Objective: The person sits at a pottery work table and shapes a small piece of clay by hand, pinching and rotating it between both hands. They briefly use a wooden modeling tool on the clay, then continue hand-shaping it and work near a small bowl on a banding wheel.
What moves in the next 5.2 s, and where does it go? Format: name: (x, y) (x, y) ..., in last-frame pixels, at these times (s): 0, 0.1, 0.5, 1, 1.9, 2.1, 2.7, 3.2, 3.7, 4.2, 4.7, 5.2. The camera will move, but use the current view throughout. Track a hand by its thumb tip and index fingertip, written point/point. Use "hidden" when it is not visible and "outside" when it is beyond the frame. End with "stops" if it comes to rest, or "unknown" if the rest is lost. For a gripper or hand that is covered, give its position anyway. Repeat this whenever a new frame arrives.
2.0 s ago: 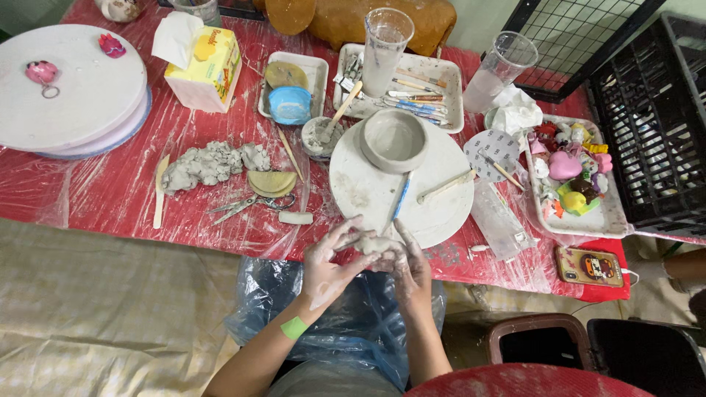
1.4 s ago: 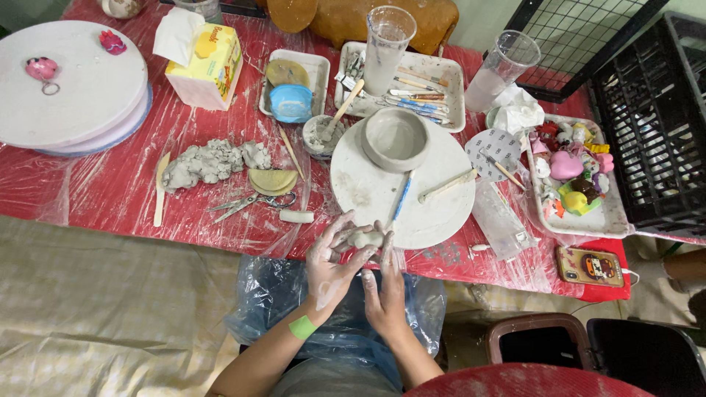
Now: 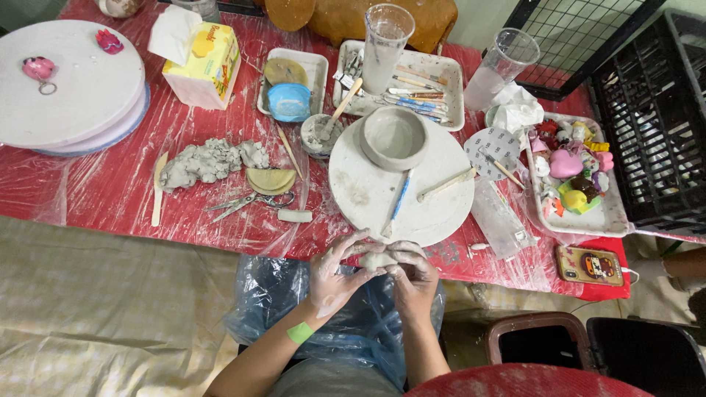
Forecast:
shaped lump of gray clay: (376, 260) (377, 260) (379, 254) (381, 248) (399, 137) (398, 145) (364, 203) (353, 208) (366, 200) (346, 198) stops
left hand: (381, 272)/(367, 229) (382, 274)/(367, 231) (378, 268)/(362, 223) (377, 261)/(367, 223) (353, 209)/(349, 186) (357, 204)/(353, 182) (363, 231)/(352, 188) (357, 229)/(350, 194) (218, 176)/(203, 160) (190, 160)/(169, 146) (186, 156)/(166, 142) (220, 187)/(171, 158)
right hand: (389, 266)/(394, 253) (396, 268)/(395, 249) (396, 253)/(388, 244) (393, 255)/(389, 244) (405, 149)/(408, 136) (406, 156)/(408, 146) (377, 221)/(380, 207) (373, 228)/(373, 208) (370, 212)/(371, 198) (210, 162)/(198, 141) (202, 155)/(202, 141) (280, 195)/(275, 188)

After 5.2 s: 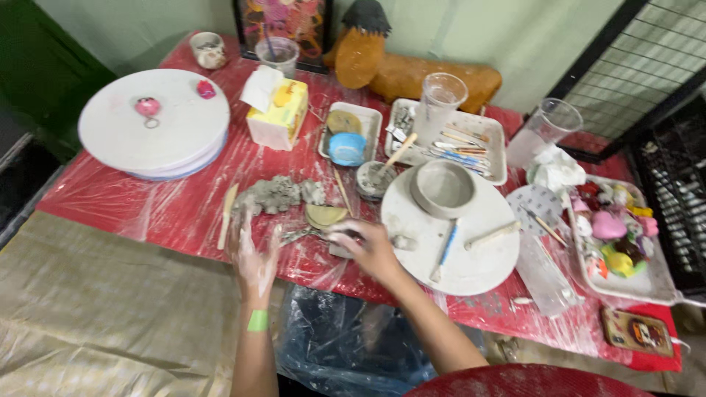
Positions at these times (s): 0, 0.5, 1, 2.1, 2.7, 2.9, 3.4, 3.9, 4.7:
tiny pinch of gray clay: hidden hidden hidden (298, 229) (443, 300) (453, 301) (449, 314) (419, 317) (403, 315)
left hand: (281, 222)/(245, 193) (304, 236)/(293, 221) (262, 200)/(242, 175) (266, 209)/(235, 182) (370, 280)/(368, 255) (374, 290)/(373, 268) (379, 301)/(382, 278) (401, 313)/(408, 295) (403, 315)/(398, 304)
right hand: (334, 233)/(329, 227) (375, 264)/(379, 259) (282, 186)/(286, 177) (287, 225)/(289, 214) (442, 301)/(441, 292) (460, 304)/(456, 292) (449, 311)/(453, 303) (420, 314)/(430, 302) (405, 318)/(404, 309)

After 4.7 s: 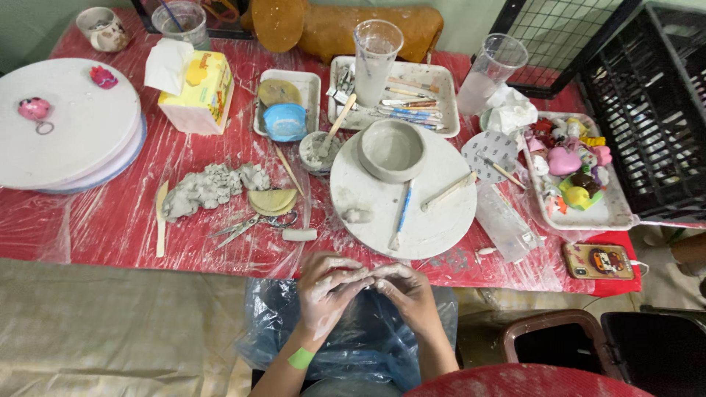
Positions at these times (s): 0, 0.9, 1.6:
tiny pinch of gray clay: (374, 280) (377, 278) (384, 257)
left hand: (371, 281)/(364, 271) (368, 283)/(368, 273) (194, 173)/(178, 161)
right hand: (378, 282)/(376, 274) (381, 281)/(380, 270) (383, 257)/(383, 251)

